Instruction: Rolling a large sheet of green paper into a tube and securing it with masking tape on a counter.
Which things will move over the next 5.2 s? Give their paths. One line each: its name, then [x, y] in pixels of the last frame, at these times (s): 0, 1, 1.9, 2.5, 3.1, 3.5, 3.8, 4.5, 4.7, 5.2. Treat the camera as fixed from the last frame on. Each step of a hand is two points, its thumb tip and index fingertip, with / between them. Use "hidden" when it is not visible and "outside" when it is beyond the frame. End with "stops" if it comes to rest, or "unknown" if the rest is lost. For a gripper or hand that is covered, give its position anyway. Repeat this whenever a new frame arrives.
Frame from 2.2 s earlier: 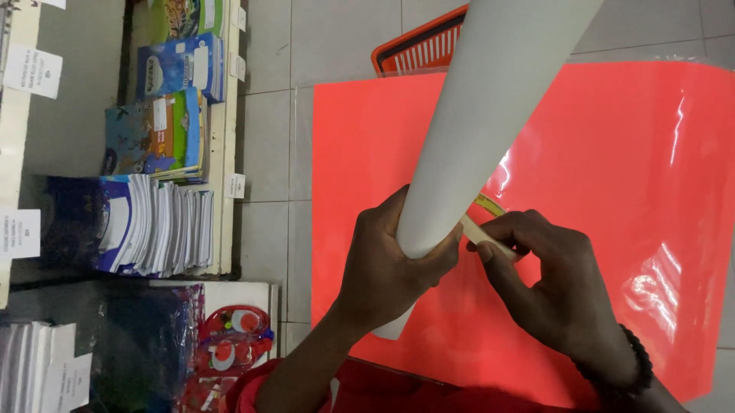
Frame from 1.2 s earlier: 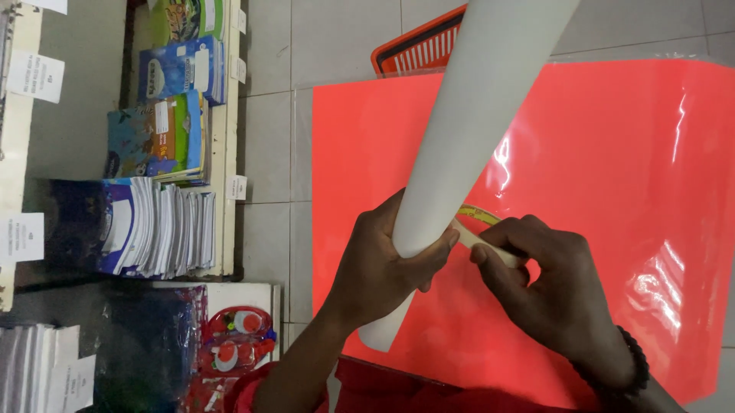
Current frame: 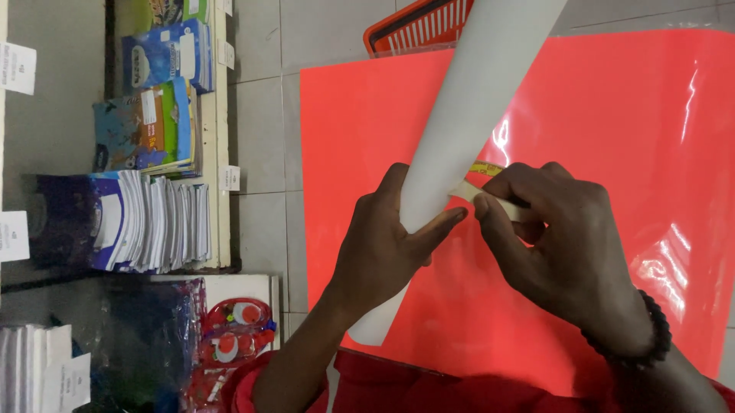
rolled green paper with white backing: [450, 149] [458, 147] [471, 156] [471, 169] [487, 175] [485, 181] [479, 177] [489, 184] [499, 191] [510, 191]
roll of masking tape: [494, 193] [496, 191] [503, 204] [507, 220] [505, 234] [501, 237] [490, 236] [475, 240] [465, 237] [461, 232]
left hand: [466, 213]/[428, 203] [462, 207]/[421, 200] [470, 220]/[435, 211] [479, 243]/[454, 229] [466, 231]/[461, 235] [463, 237]/[476, 241] [455, 228]/[431, 236] [442, 237]/[451, 261] [438, 246]/[447, 278] [443, 251]/[424, 248]
right hand: [480, 198]/[495, 223] [468, 184]/[500, 214] [475, 197]/[497, 225] [479, 212]/[493, 237] [481, 223]/[493, 252] [479, 230]/[490, 256] [468, 228]/[477, 249] [458, 242]/[441, 231] [463, 254]/[453, 276] [468, 249]/[480, 276]

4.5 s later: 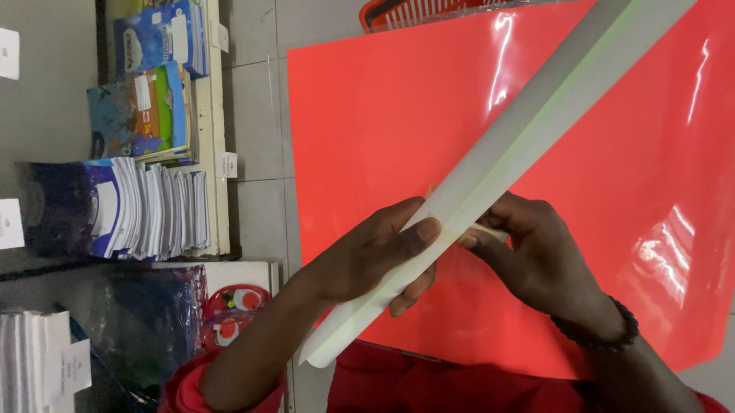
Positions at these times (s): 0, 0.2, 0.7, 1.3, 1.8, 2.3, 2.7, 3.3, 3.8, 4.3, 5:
rolled green paper with white backing: [489, 170] [500, 177] [511, 177] [518, 171] [525, 170] [527, 171] [514, 175] [494, 172] [486, 172] [479, 168] [442, 157]
roll of masking tape: [475, 228] [465, 226] [461, 220] [467, 211] [466, 211] [474, 221] [467, 215] [455, 182] [442, 191] [451, 198] [462, 207]
left hand: [439, 226]/[449, 250] [434, 235]/[445, 268] [440, 240]/[421, 237] [460, 253]/[426, 219] [451, 242]/[448, 202] [461, 247]/[442, 222] [458, 254]/[436, 233] [445, 240]/[423, 219] [453, 265]/[424, 237] [443, 227]/[426, 200] [411, 210]/[390, 204]
right hand: [458, 230]/[440, 219] [462, 243]/[452, 265] [468, 238]/[480, 266] [480, 224]/[486, 258] [476, 226]/[469, 256] [478, 233]/[475, 260] [471, 232]/[477, 261] [479, 220]/[487, 241] [469, 223]/[477, 247] [463, 212]/[461, 236] [467, 221]/[470, 251]

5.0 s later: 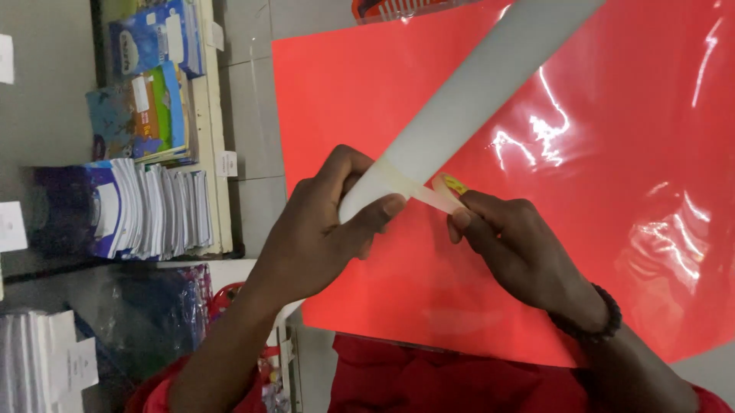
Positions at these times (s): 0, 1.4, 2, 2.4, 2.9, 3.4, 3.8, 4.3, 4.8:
rolled green paper with white backing: [427, 142] [458, 189] [457, 200] [439, 173] [423, 177] [410, 185] [430, 182] [356, 159] [416, 134]
roll of masking tape: [454, 194] hidden [413, 219] [443, 219] [443, 216] [441, 209] [457, 206] [491, 204] [476, 214]
left hand: [396, 197]/[377, 192] [398, 243]/[443, 257] [415, 289]/[436, 251] [408, 241]/[402, 229] [413, 226]/[410, 226] [415, 224]/[408, 228] [430, 239]/[407, 226] [368, 240]/[355, 210] [429, 153]/[441, 153]
right hand: [459, 208]/[463, 238] [442, 236]/[465, 267] [435, 246]/[396, 211] [433, 223]/[430, 253] [437, 231]/[430, 260] [429, 227]/[433, 261] [433, 233]/[439, 259] [495, 237]/[475, 259] [478, 247]/[463, 235]

